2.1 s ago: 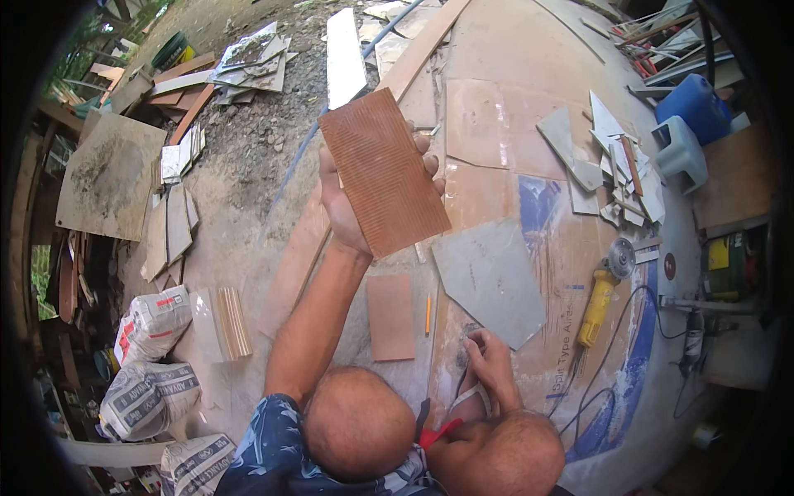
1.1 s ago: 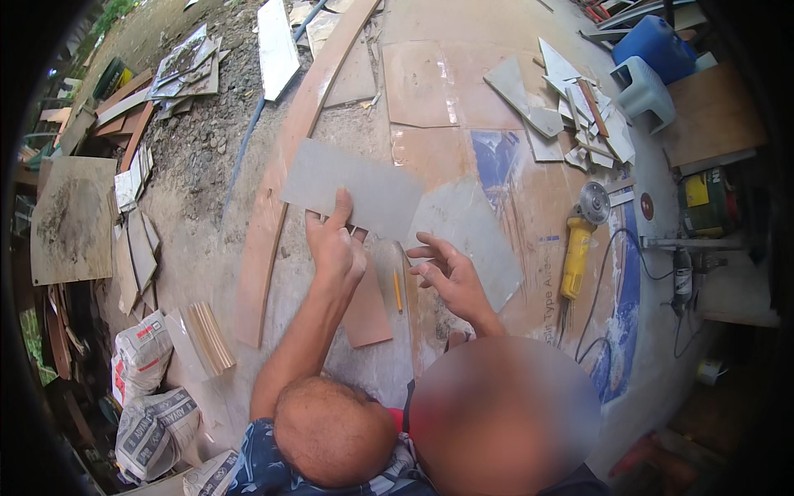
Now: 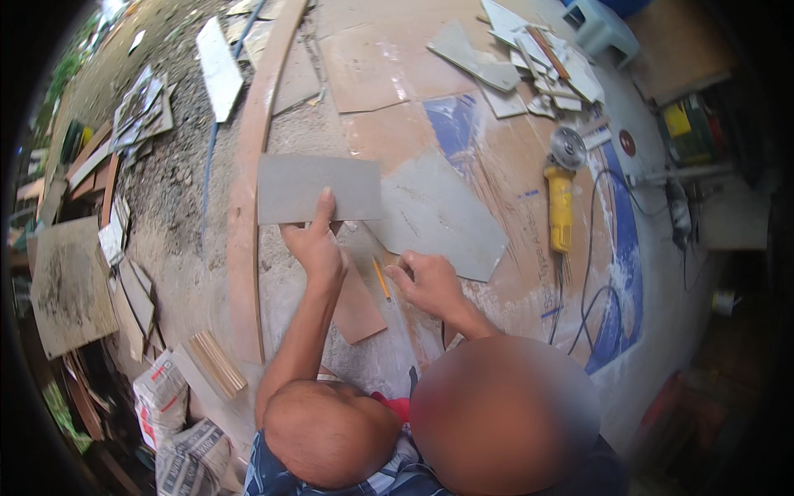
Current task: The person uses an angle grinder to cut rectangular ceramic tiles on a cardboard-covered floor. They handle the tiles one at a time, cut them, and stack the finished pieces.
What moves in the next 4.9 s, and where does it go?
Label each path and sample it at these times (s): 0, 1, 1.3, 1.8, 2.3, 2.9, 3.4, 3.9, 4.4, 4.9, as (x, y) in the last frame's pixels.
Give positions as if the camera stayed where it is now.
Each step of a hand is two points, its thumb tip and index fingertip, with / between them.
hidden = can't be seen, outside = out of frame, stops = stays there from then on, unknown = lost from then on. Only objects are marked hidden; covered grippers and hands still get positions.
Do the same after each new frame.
rectangular grey tile with brown back: (319, 188) (387, 153) (387, 163) (384, 175) (453, 122) (441, 141) stops
yellow angle grinder: (561, 193) (561, 193) (561, 193) (561, 193) (561, 193) (561, 193) (550, 195) (498, 229) (509, 253) (477, 173)
large irregular grey tile: (438, 217) (438, 217) (438, 217) (438, 217) (438, 217) (418, 262) (406, 263) stops
left hand: (325, 192)/(299, 186) (392, 160)/(376, 147) (398, 170)/(389, 157) (380, 173)/(367, 163) (447, 179)/(442, 153) (425, 234)/(419, 202) (495, 228)/(493, 220) (480, 223)/(499, 222) (487, 238)/(507, 250) (446, 159)/(441, 166)
right hand: (390, 269)/(401, 272) (360, 312)/(357, 293) (384, 309)/(386, 301) (417, 270)/(418, 261) (477, 147)/(468, 145) (488, 161)/(492, 163) (535, 212)/(556, 207) (482, 275)/(487, 247) (485, 294)/(491, 271) (465, 216)/(483, 192)

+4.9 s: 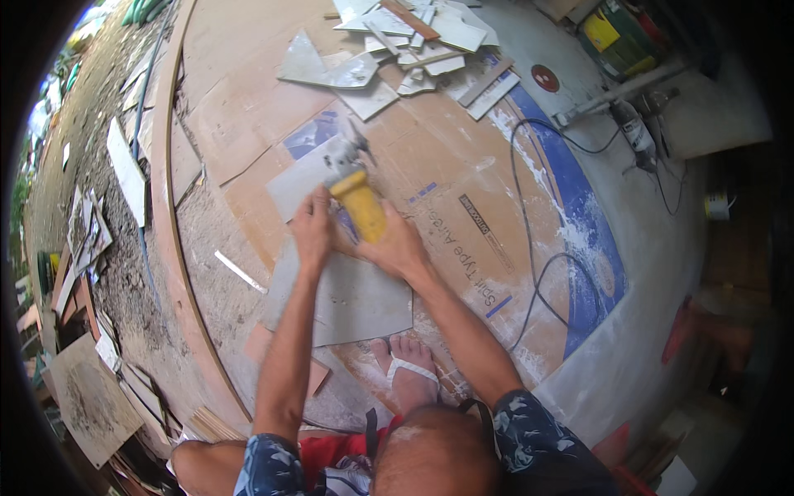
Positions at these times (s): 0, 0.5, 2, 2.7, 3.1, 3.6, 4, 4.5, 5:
rectangular grey tile with brown back: (310, 180) (310, 180) (310, 180) (310, 180) (310, 180) (310, 180) (310, 180) (294, 167) (295, 175)
yellow angle grinder: (356, 196) (342, 188) (350, 194) (353, 199) (355, 203) (331, 209) (440, 204) (471, 224) (446, 222)
left hand: (324, 190)/(331, 195) (325, 183)/(318, 180) (332, 190)/(321, 181) (336, 196)/(325, 187) (335, 199)/(324, 189) (302, 205)/(336, 191) (393, 202)/(372, 175) (320, 144)/(264, 161) (311, 214)/(287, 148)
right hand: (363, 243)/(380, 206) (350, 233)/(368, 199) (355, 240)/(373, 206) (359, 245)/(378, 213) (356, 246)/(378, 216) (338, 253)/(346, 218) (427, 255)/(436, 224) (452, 266)/(465, 239) (430, 264)/(442, 235)

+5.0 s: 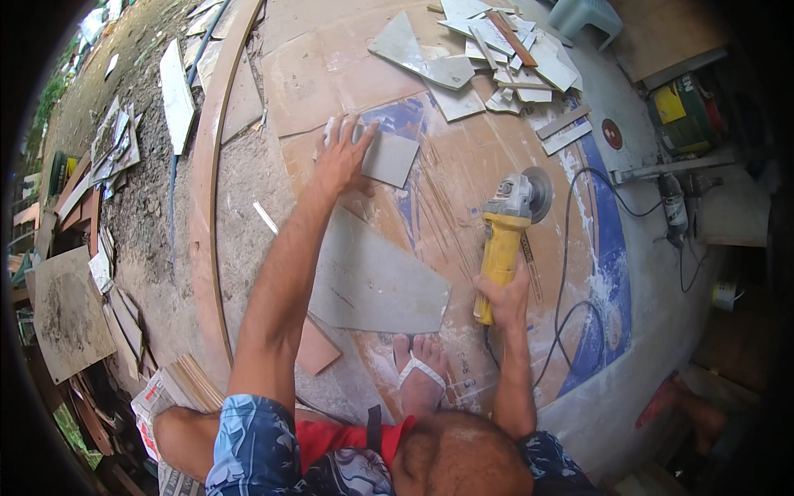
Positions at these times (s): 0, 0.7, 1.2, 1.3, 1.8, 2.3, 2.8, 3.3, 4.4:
rectangular grey tile with brown back: (371, 151) (373, 158) (386, 157) (386, 157) (386, 157) (386, 157) (386, 157) (387, 146) (379, 149)
yellow angle grinder: (504, 242) (474, 222) (375, 189) (367, 184) (386, 190) (389, 154) (392, 154) (407, 150) (407, 150)
left hand: (368, 193)/(365, 122) (401, 178)/(377, 134) (344, 181)/(384, 173) (335, 178)/(377, 168) (343, 170)/(395, 167) (378, 144)/(377, 151) (376, 171)/(366, 143) (399, 176)/(392, 135) (399, 159)/(387, 139)
right hand: (478, 276)/(495, 252) (454, 262)/(471, 236) (376, 238)/(389, 196) (367, 236)/(382, 190) (377, 238)/(398, 188) (394, 200)/(412, 165) (398, 199)/(415, 167) (408, 193)/(427, 162) (405, 190)/(426, 167)

